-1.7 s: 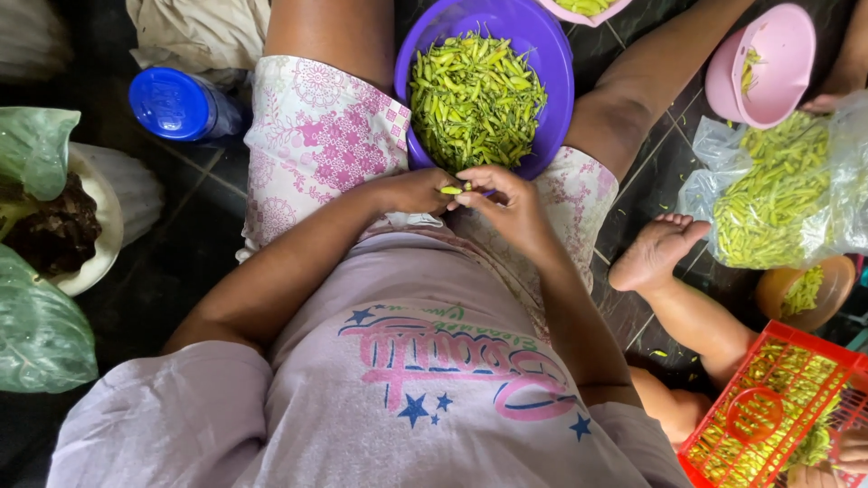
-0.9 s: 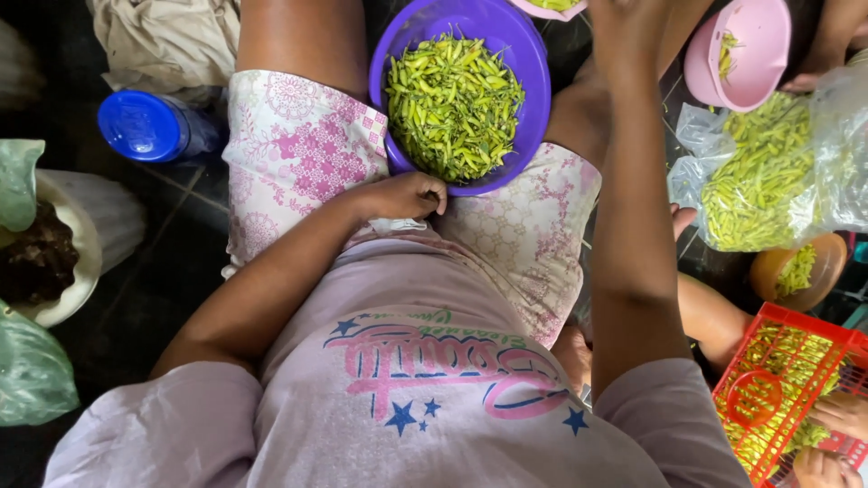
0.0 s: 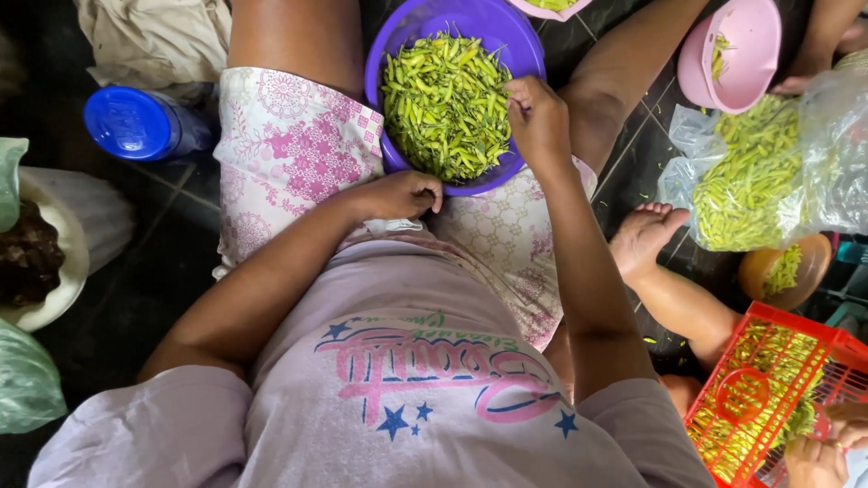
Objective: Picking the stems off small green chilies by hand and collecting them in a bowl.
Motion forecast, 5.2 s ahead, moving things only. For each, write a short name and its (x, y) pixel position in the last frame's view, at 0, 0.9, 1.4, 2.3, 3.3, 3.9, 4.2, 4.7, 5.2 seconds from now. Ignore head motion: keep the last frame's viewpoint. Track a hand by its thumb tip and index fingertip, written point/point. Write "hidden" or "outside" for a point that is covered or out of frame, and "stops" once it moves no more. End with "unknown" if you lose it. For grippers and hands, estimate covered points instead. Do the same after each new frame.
small green chili: hidden hidden hidden hidden hidden hidden (505, 136) (429, 187) (431, 187)
left hand: (427, 202)/(437, 213) (428, 201)/(435, 214) (431, 200)/(439, 210) (427, 199)/(433, 209) (424, 198)/(432, 209) (424, 195)/(430, 205) (424, 194)/(430, 204) (419, 196)/(422, 209) (417, 195)/(414, 213)
right hand: (512, 105)/(507, 89) (540, 96)/(541, 81) (748, 134)/(755, 129) (675, 220)/(650, 220) (671, 226)/(651, 223) (458, 161)/(464, 151) (504, 132)/(507, 117) (442, 185)/(437, 181) (449, 191)/(450, 187)

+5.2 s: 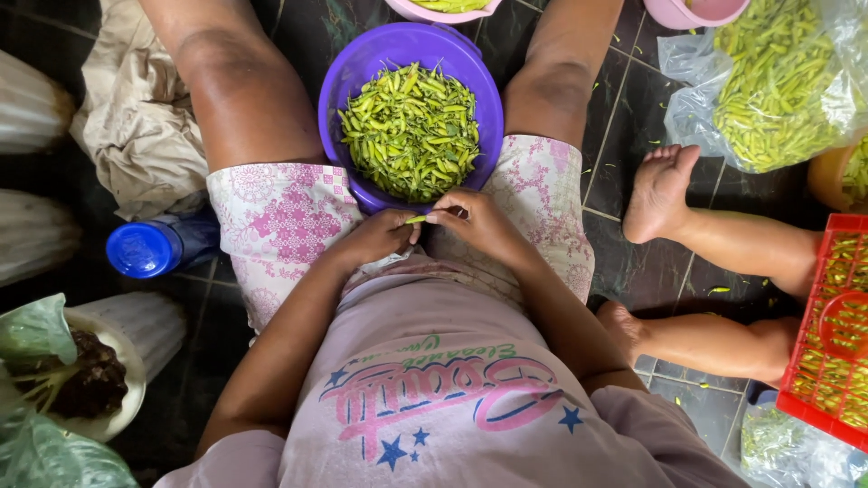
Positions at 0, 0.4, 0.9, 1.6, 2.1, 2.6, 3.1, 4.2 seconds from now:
right hand: (431, 218)/(433, 213) (426, 214)/(424, 210) (460, 115)/(449, 100) (419, 218)/(415, 203) (477, 6)/(473, 9) (450, 147)/(447, 144) (426, 224)/(424, 225) (449, 151)/(443, 145)

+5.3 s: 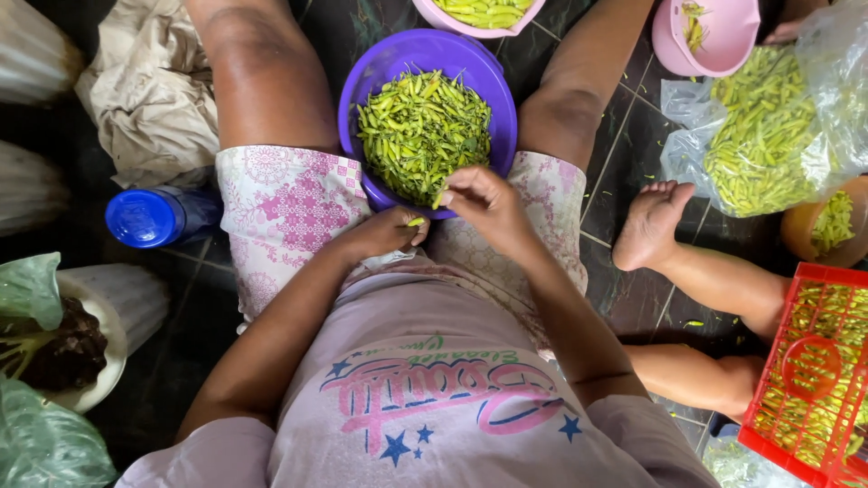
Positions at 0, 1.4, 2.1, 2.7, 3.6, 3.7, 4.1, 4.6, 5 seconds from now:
small green chili: (439, 198) (418, 221) (419, 219) (422, 223) (425, 229) (426, 229) hidden hidden hidden
left hand: (417, 231)/(414, 247) (416, 232)/(406, 246) (421, 231)/(411, 245) (420, 237)/(411, 250) (414, 240)/(405, 250) (417, 237)/(407, 250) (418, 234)/(413, 248) (420, 233)/(426, 244) (422, 225)/(432, 239)
right hand: (445, 196)/(447, 176) (439, 203)/(435, 192) (452, 147)/(450, 136) (416, 221)/(416, 212) (430, 198)/(425, 197) (425, 212)/(428, 176) (413, 221)/(412, 210) (495, 91)/(469, 77) (692, 167)/(679, 173)

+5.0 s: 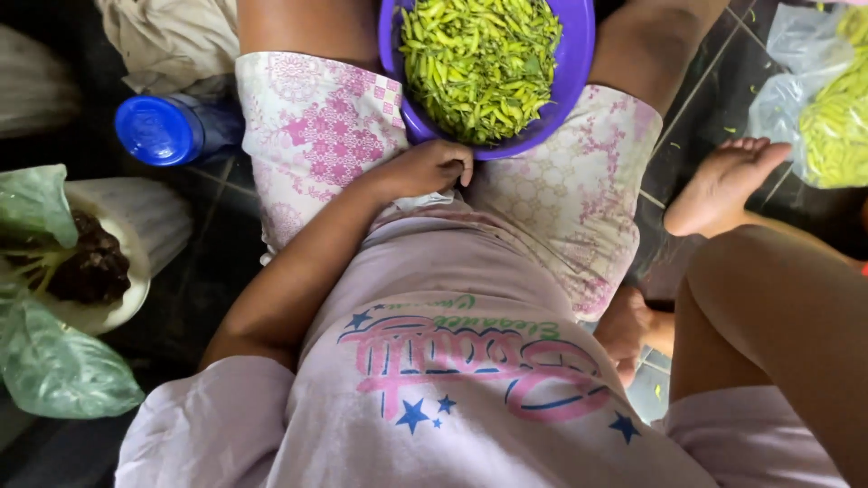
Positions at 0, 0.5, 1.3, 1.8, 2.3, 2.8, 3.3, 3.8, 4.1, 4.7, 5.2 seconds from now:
small green chili: hidden hidden hidden (491, 107) (460, 155) (462, 157) (461, 160) (459, 162) (457, 163) hidden hidden
right hand: (782, 123)/(760, 129) (790, 142)/(757, 144) (457, 27)/(445, 14) (499, 112)/(493, 102) (465, 155)/(465, 150) (470, 157)/(472, 153) (489, 132)/(486, 125) (461, 167)/(459, 158) (462, 169)/(455, 161) (527, 109)/(528, 103) (518, 106)/(519, 88)

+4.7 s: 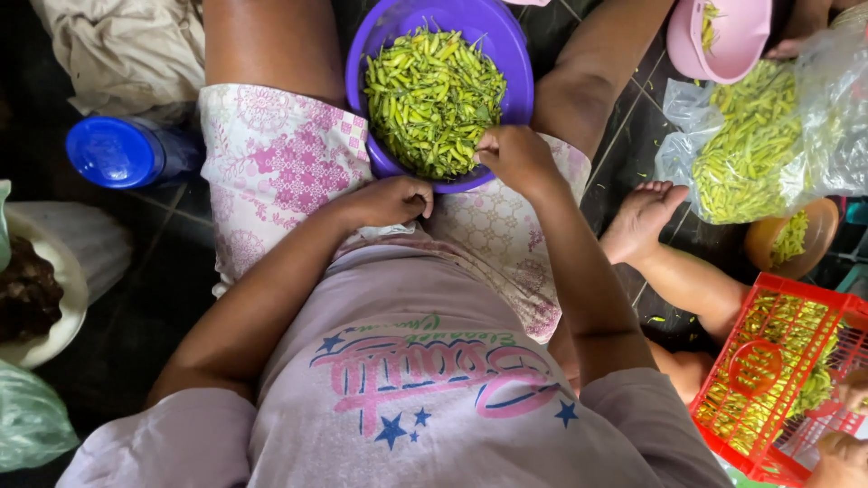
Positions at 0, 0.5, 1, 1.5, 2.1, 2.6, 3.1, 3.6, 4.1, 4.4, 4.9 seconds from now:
small green chili: hidden hidden hidden (476, 141) (423, 196) (417, 197) stops
small green chili: hidden hidden hidden hidden hidden hidden hidden (455, 146) (423, 188) (423, 193) (423, 195)
right hand: (478, 156)/(478, 151) (470, 152)/(471, 137) (457, 145)/(461, 137) (481, 152)/(475, 137) (440, 192)/(428, 185) (423, 201)/(422, 194) (448, 144)/(442, 122) (450, 149)/(452, 139) (433, 187)/(435, 180) (428, 190)/(426, 187) (463, 157)/(462, 147)

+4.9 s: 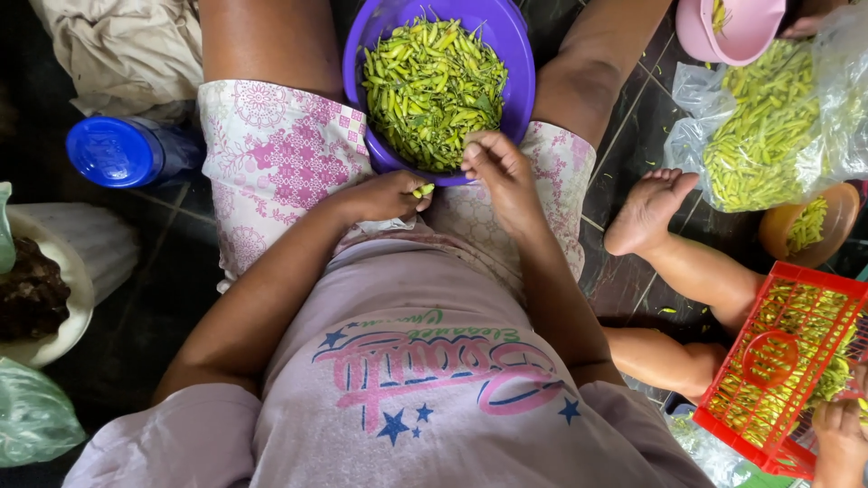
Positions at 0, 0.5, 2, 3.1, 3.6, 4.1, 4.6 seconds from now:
small green chili: hidden (427, 188) (613, 105) hidden hidden hidden hidden
left hand: (418, 202)/(416, 215) (420, 206)/(415, 216) (401, 205)/(422, 213) (395, 188)/(415, 199) (388, 191)/(407, 201) stops
right hand: (467, 149)/(466, 139) (421, 192)/(422, 183) (610, 126)/(661, 77) (826, 178)/(854, 205) (805, 190)/(825, 221) (812, 184)/(811, 204) (813, 176)/(812, 191)

